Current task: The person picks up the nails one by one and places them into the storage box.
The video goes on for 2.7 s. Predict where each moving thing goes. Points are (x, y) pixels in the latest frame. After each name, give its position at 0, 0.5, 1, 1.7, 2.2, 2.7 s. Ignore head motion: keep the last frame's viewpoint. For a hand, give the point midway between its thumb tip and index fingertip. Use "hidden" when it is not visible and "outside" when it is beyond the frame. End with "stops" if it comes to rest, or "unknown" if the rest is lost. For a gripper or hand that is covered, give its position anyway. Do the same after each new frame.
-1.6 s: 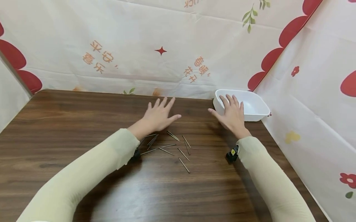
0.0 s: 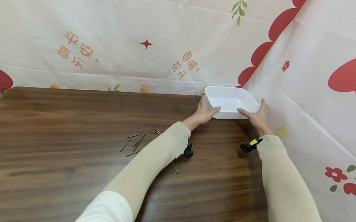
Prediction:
white plastic storage box: (231, 102) (230, 104) (229, 104) (218, 103) (208, 102) (193, 101)
left hand: (217, 99) (214, 98) (212, 100) (199, 97) (189, 97) (174, 95)
right hand: (257, 103) (255, 107) (255, 109) (242, 107) (232, 106) (217, 103)

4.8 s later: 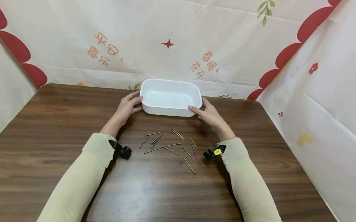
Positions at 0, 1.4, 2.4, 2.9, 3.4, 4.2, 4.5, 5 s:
long metal nail: (192, 141) (192, 141) (192, 136) (192, 135) (193, 134) (196, 122) (194, 116) (185, 107)
right hand: (198, 101) (197, 137) (198, 138) (200, 136) (200, 135) (202, 123) (199, 117) (190, 108)

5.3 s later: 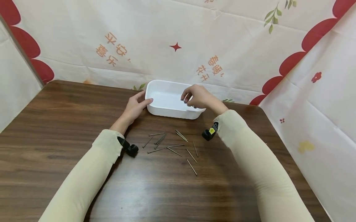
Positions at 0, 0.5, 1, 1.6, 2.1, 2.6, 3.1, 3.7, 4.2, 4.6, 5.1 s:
long metal nail: (188, 103) (184, 101) (185, 99) (183, 102) stops
right hand: (191, 103) (187, 100) (186, 98) (185, 100) (184, 100) (189, 100) (190, 114) (185, 126) (185, 131) (185, 133) (186, 135)

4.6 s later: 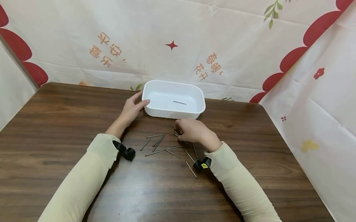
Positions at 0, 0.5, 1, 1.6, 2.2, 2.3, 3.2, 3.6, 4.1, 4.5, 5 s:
long metal nail: (179, 135) (178, 134) (178, 133) (181, 134) (185, 131) (185, 130) (182, 103) (178, 105) (179, 102) (177, 102) (175, 101)
right hand: (184, 135) (184, 137) (184, 137) (186, 134) (189, 132) (189, 131) (186, 104) (182, 105) (180, 101) (181, 101) (178, 99)

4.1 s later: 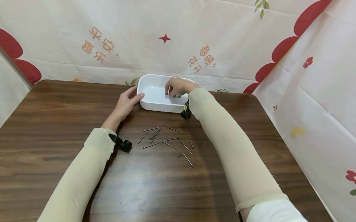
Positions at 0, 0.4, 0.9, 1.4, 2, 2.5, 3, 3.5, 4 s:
right hand: (175, 95) (176, 95) (173, 93) (173, 93) (174, 90) (185, 99) (197, 125) (198, 137) (197, 139)

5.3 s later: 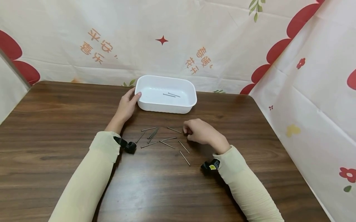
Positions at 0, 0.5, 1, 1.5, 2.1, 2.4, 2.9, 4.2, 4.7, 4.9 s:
long metal nail: (187, 134) (188, 119) (183, 98) (180, 91) (174, 92) stops
right hand: (194, 135) (194, 120) (187, 97) (181, 90) (176, 91) (176, 92) (176, 91) (185, 118) (181, 124) (180, 127)

